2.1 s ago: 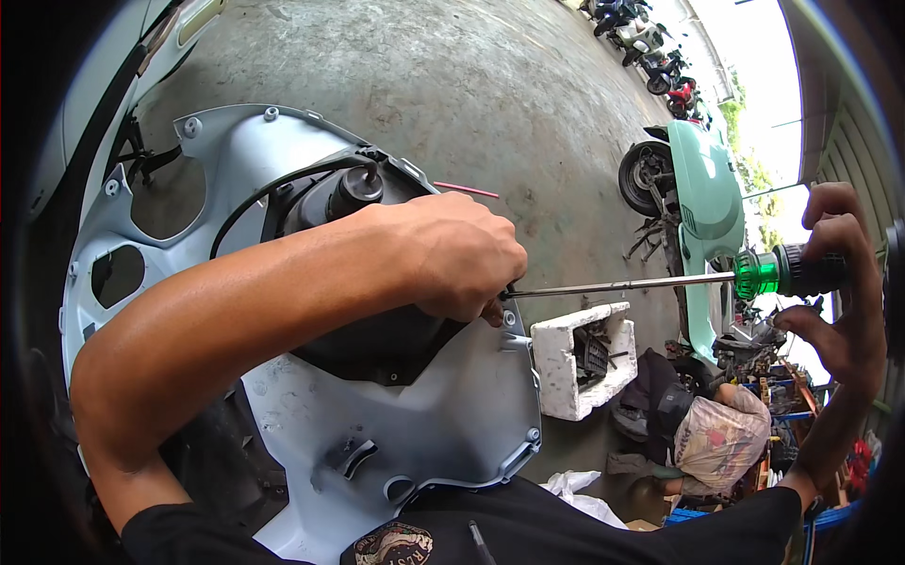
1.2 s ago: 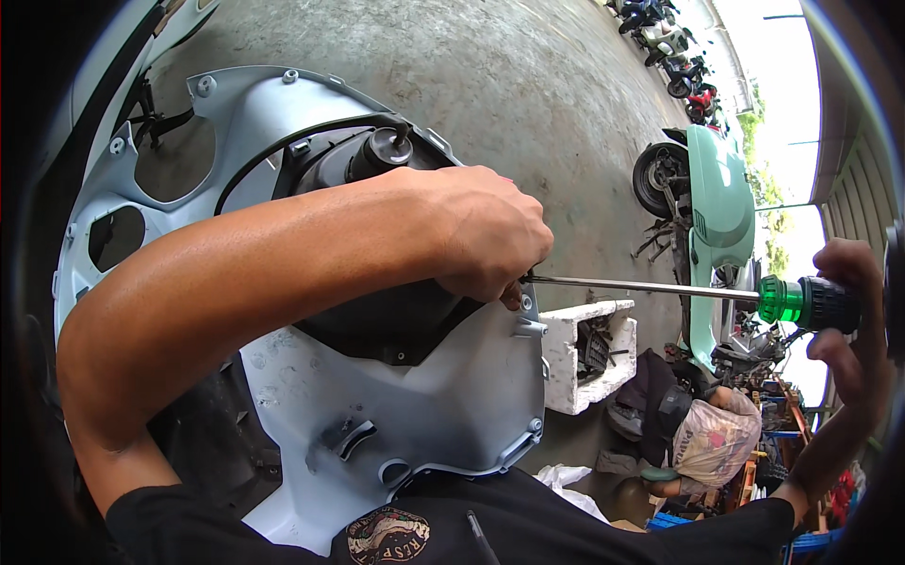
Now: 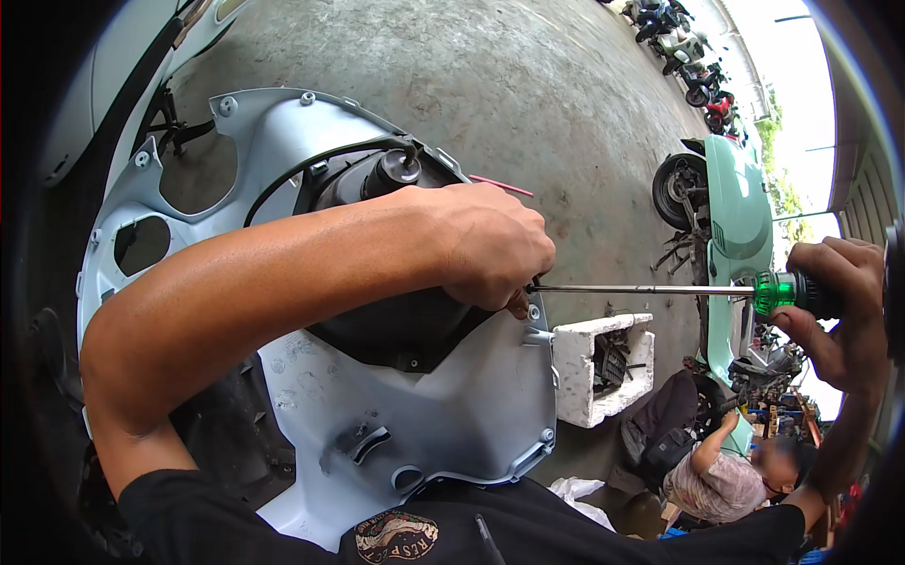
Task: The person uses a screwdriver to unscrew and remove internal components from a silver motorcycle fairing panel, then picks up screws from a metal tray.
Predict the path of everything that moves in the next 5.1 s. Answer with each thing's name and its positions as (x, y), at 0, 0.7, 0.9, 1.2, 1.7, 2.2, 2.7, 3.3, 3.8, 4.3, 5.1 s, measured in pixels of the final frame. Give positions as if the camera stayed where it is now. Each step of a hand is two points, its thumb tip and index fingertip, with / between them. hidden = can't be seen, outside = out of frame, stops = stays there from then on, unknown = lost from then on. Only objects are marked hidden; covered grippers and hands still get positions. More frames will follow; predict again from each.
green-handled screwdriver: (714, 291) (751, 88) (701, 95) (663, 62) (597, 79) (548, 97) (588, 95) (605, 127) (594, 83) (601, 120) (609, 38)
silver fairing panel with black housings: (304, 350) (281, 352) (283, 348) (269, 340) (324, 310) (353, 278) (353, 287) (350, 287) (323, 300) (345, 292) (280, 357)
left hand: (509, 305)/(497, 275) (441, 98)/(468, 77) (426, 141)/(442, 140) (397, 141)/(441, 141) (336, 136)/(373, 132) (364, 136)/(378, 128) (363, 139)/(376, 134) (363, 140)/(373, 135) (363, 132)/(372, 132) (364, 129)/(373, 127) (402, 125)/(418, 129)
right hand: (782, 328)/(803, 265) (830, 212)/(846, 134) (804, 175)/(813, 92) (783, 132)/(771, 41) (667, 56)/outside (578, 25)/outside (636, 32)/outside (653, 74)/(597, 24) (641, 47)/(611, 20) (640, 75)/(605, 34) (736, 60)/(713, 5)

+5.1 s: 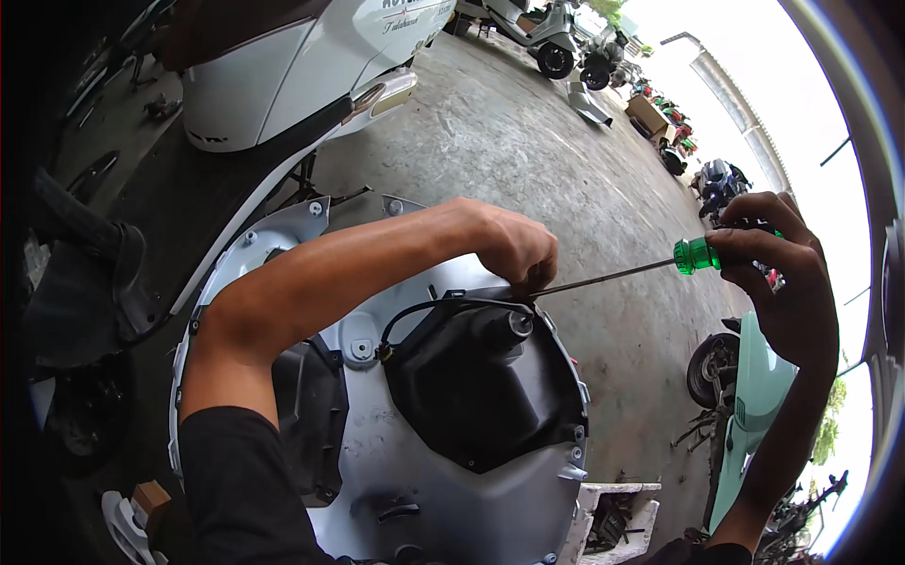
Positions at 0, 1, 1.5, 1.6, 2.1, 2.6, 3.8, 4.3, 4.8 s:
green-handled screwdriver: (653, 266) (664, 287) (659, 282) (659, 284) (655, 284) (649, 286) (628, 301) (628, 310) (623, 314)
silver fairing panel with black housings: (375, 410) (384, 400) (383, 402) (384, 402) (384, 401) (382, 402) (443, 389) stops
left hand: (514, 287)/(523, 293) (528, 291)/(542, 300) (531, 286)/(541, 298) (532, 287)/(542, 299) (530, 296)/(539, 304) (528, 297)/(536, 307) (480, 286)/(492, 288) stops
right hand: (727, 272)/(714, 241) (732, 302)/(720, 273) (729, 295)/(710, 267) (730, 296)/(713, 268) (725, 295)/(708, 268) (720, 295)/(699, 272) (654, 274)/(650, 261) (655, 284)/(653, 271) (650, 277)/(645, 271)

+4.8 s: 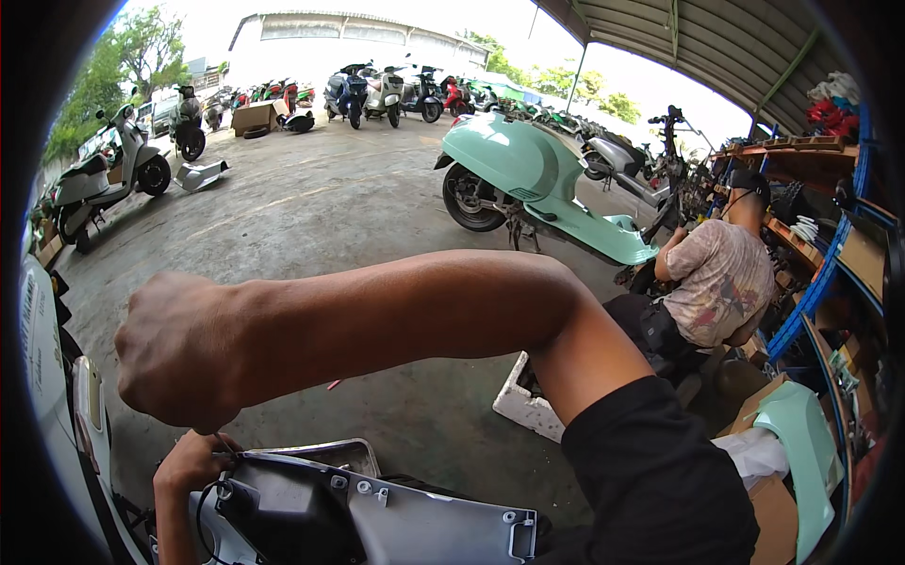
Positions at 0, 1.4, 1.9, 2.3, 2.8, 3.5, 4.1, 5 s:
green-handled screwdriver: (221, 439) (129, 393) (189, 418) (219, 430) (201, 414) (209, 432) (214, 436) (214, 447)
silver fairing panel with black housings: (311, 537) outside outside (316, 524) (310, 523) stops
left hand: (226, 469)/(233, 453) (240, 461)/(241, 445) (240, 448)/(248, 438) (226, 475)/(234, 461) stops
right hand: (196, 393)/(192, 392) (186, 406)/(134, 429) (211, 385)/(164, 380) (208, 393)/(205, 394) (189, 379)/(187, 377) (193, 401)/(183, 394) (191, 406)/(181, 399) (175, 409)/(180, 405)

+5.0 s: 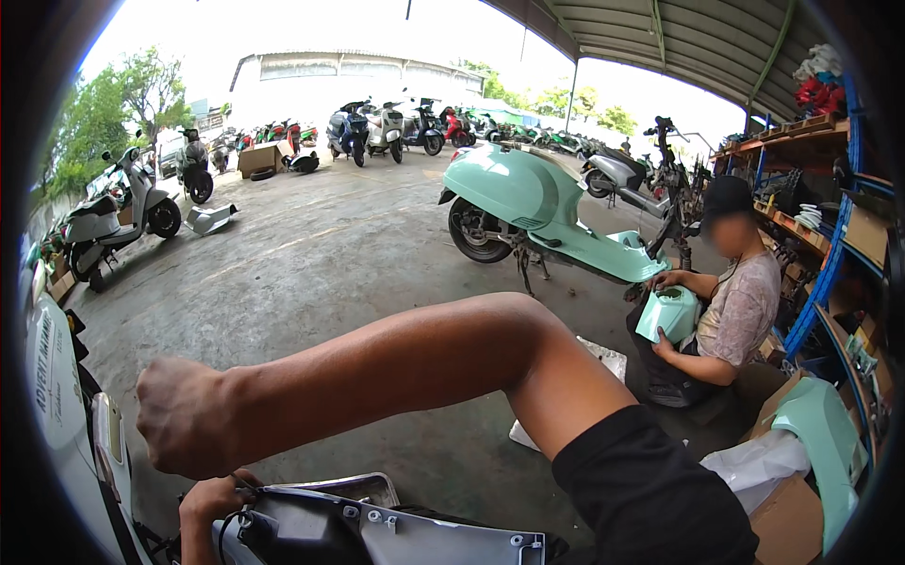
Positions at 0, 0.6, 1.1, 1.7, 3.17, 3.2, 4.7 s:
green-handled screwdriver: (238, 479) (225, 467) hidden hidden (332, 417) (350, 421) hidden
silver fairing panel with black housings: (325, 548) (320, 562) (333, 554) (330, 557) outside outside outside
left hand: (252, 501)/(258, 489) (251, 500)/(256, 485) (250, 502)/(252, 488) (250, 504)/(252, 490) (255, 504)/(258, 488) (254, 509)/(256, 492) outside
right hand: (201, 445)/(206, 442) (185, 448)/(170, 444) (189, 457)/(173, 452) (188, 461)/(170, 458) (336, 371)/(343, 365) (358, 369)/(364, 367) (374, 486)/(373, 482)

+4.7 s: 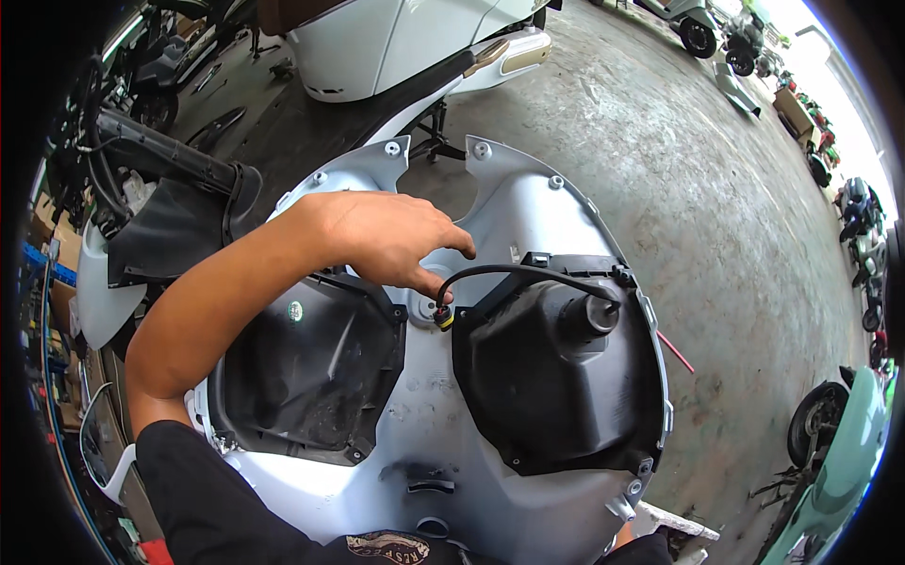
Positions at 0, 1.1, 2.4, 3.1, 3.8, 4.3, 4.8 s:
silver fairing panel with black housings: (427, 370) (408, 401) (514, 370) (502, 360) stops
left hand: (445, 301)/(457, 251) (463, 357)/(469, 330) unknown
right hand: (595, 366)/(599, 365) (547, 492)/(521, 461) (483, 455)/(503, 446) (484, 450)/(501, 440) stops

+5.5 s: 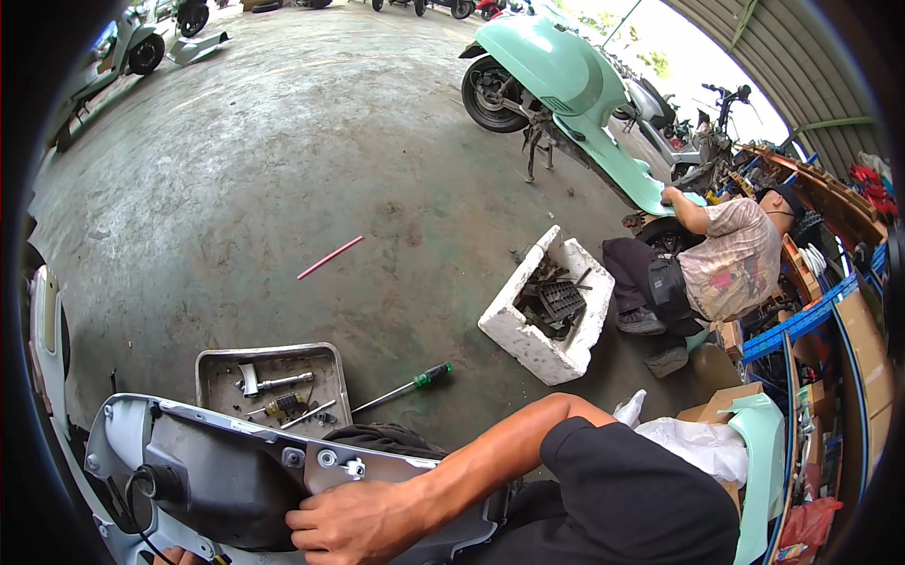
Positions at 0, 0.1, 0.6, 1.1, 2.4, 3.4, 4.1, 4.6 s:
silver fairing panel with black housings: (254, 528) (255, 527) (253, 527) (251, 527) (251, 528) (254, 530) outside outside
left hand: outside outside outside/(202, 564) outside/(201, 564) outside/(201, 563) outside/(201, 564) outside/(209, 558) outside/(214, 551)
right hand: (335, 557)/(328, 541) (335, 557)/(328, 541) (331, 554)/(324, 540) (330, 553)/(320, 539) (329, 555)/(322, 540) (331, 551)/(322, 537) (345, 522)/(333, 526) (348, 513)/(337, 520)

